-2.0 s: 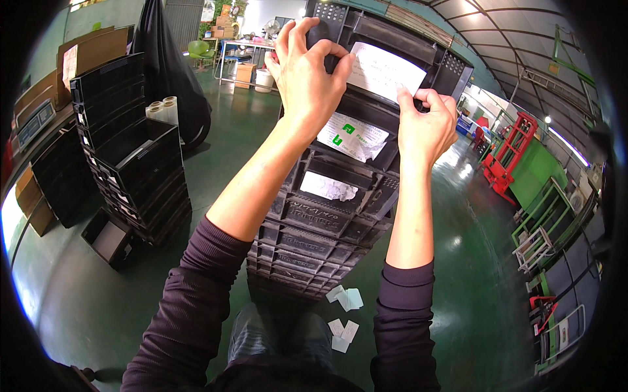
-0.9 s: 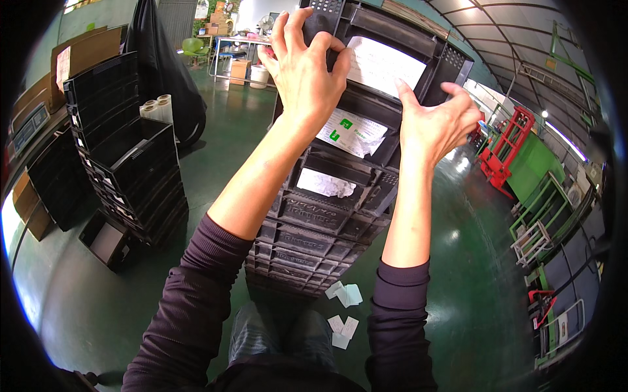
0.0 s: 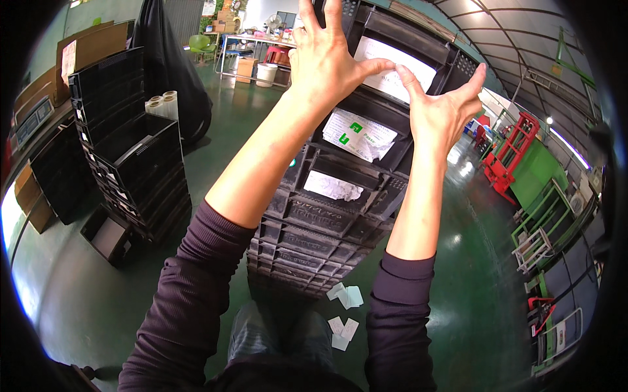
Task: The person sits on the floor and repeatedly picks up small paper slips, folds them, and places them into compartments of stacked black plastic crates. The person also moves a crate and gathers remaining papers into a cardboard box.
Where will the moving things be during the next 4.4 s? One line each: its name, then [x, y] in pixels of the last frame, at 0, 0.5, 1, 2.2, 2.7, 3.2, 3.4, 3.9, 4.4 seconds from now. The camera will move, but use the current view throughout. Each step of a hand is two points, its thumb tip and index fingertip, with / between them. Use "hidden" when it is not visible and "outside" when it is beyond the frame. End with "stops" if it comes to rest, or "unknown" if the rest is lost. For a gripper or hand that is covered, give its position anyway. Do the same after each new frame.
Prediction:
left hand: [382, 65]/outside [377, 71]/outside [369, 70]/[304, 4] [359, 62]/[292, 3] [351, 64]/outside unknown
right hand: [401, 78]/[481, 78] [404, 77]/[484, 71] [384, 80]/[481, 71] [427, 77]/[490, 81] [399, 71]/[485, 62] unknown

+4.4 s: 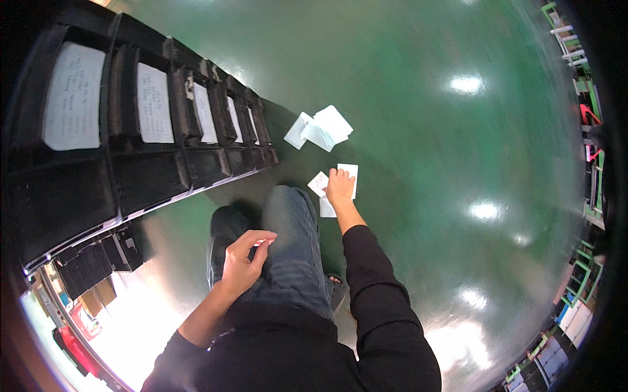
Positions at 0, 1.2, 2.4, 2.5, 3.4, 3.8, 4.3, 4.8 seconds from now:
white handwritten label: [321, 184] [249, 264] [170, 300] [169, 300] [166, 301] [166, 299] stops
left hand: [264, 243]/[272, 237] [216, 293]/[215, 270] [145, 357]/[140, 346] [142, 356]/[139, 346] [143, 353]/[135, 351] [142, 349]/[134, 348] [144, 350]/[138, 349] [142, 351]/[138, 343]
right hand: [331, 180]/[333, 175] [251, 298]/[252, 281] [148, 350]/[148, 341] stops

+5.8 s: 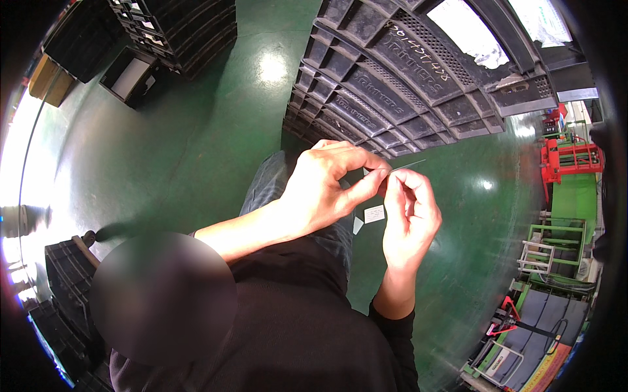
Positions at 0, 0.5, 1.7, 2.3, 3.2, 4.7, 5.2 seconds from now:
white handwritten label: [390, 171] [389, 169] [393, 173] [389, 176] [373, 171] [409, 111] [529, 39]
pale blue backing paper: hidden hidden hidden hidden [358, 216] [364, 232] [364, 232]
left hand: [382, 180]/[381, 171] [380, 179]/[380, 170] [383, 182]/[388, 172] [380, 179]/[382, 173] [359, 153]/[358, 155] [349, 108]/[326, 56] outside
right hand: [392, 179]/[393, 177] [390, 179]/[391, 177] [395, 180]/[394, 178] [389, 183]/[390, 179] [371, 222]/[367, 220] [426, 148]/[436, 157] [537, 82]/[540, 93]

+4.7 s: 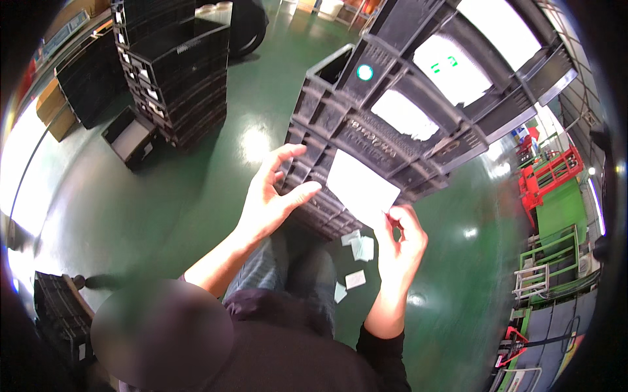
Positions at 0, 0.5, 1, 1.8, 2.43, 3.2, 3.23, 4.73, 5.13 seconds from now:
white handwritten label: [361, 188] [445, 109] [457, 76] stops
left hand: [316, 191]/[300, 151] [401, 83]/[395, 78] [419, 51]/[413, 42] [417, 50]/[415, 43] [415, 53]/[412, 44] [442, 53]/outside [441, 50]/outside [422, 32]/outside [346, 104]/[340, 72]
right hand: [376, 214]/[385, 219] [459, 139]/[464, 146] [466, 105]/[471, 114] [463, 103]/[470, 113] [462, 104]/[472, 113] [472, 84]/[534, 118] [474, 85]/[536, 118] [478, 91]/[540, 114] [430, 240]/[440, 239]

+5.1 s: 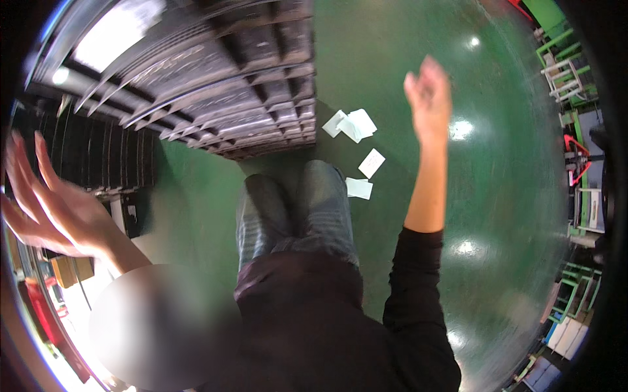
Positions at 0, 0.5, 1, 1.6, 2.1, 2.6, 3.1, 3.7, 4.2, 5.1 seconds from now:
white handwritten label: [371, 164] [371, 164] [371, 162] [339, 168] [220, 201] [173, 229] [161, 224] [155, 227] [159, 223] [166, 217]
left hand: [51, 157]/[39, 135] [308, 195]/[314, 183] [311, 200]/[316, 186] [312, 178]/[300, 152] [229, 211]/[205, 196] [188, 211]/[194, 194] [190, 210]/[192, 196] [187, 214]/[181, 201] [189, 210]/[189, 196] [203, 204]/[190, 197]
right hand: [403, 85]/[419, 75] [371, 176]/[382, 167] [374, 165]/[382, 162] [374, 160]/[371, 157] [282, 183]/[283, 179] [207, 202]/[210, 191] [196, 201]/[199, 192] [195, 201]/[200, 194] [200, 203]/[203, 194] [209, 194]/[208, 190]

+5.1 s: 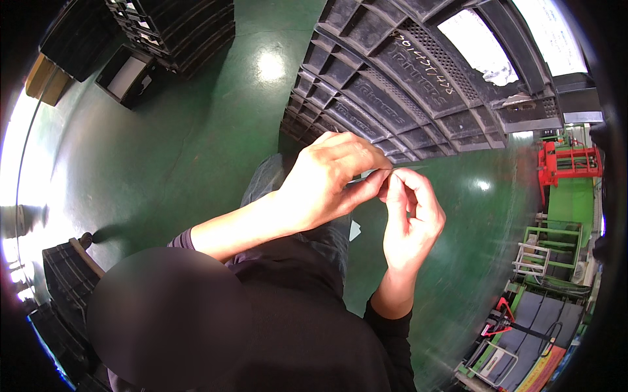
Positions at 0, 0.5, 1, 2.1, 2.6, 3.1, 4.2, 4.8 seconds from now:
white handwritten label: [387, 171] [393, 173] [400, 179] [371, 157] [355, 133] [335, 107] [473, 56] [474, 55]
left hand: [377, 178]/[386, 167] [383, 180]/[392, 171] [394, 183]/[397, 174] [355, 136]/[354, 141] [330, 123]/[330, 125] [308, 141]/[279, 101] [439, 27]/[434, 16] [441, 27]/[435, 22]
right hand: [394, 178]/[393, 174] [398, 181]/[398, 177] [404, 183]/[404, 180] [359, 241]/[358, 245] [368, 173]/[367, 167] [354, 143]/[360, 141] [481, 90]/[489, 97] [479, 85]/[486, 95]

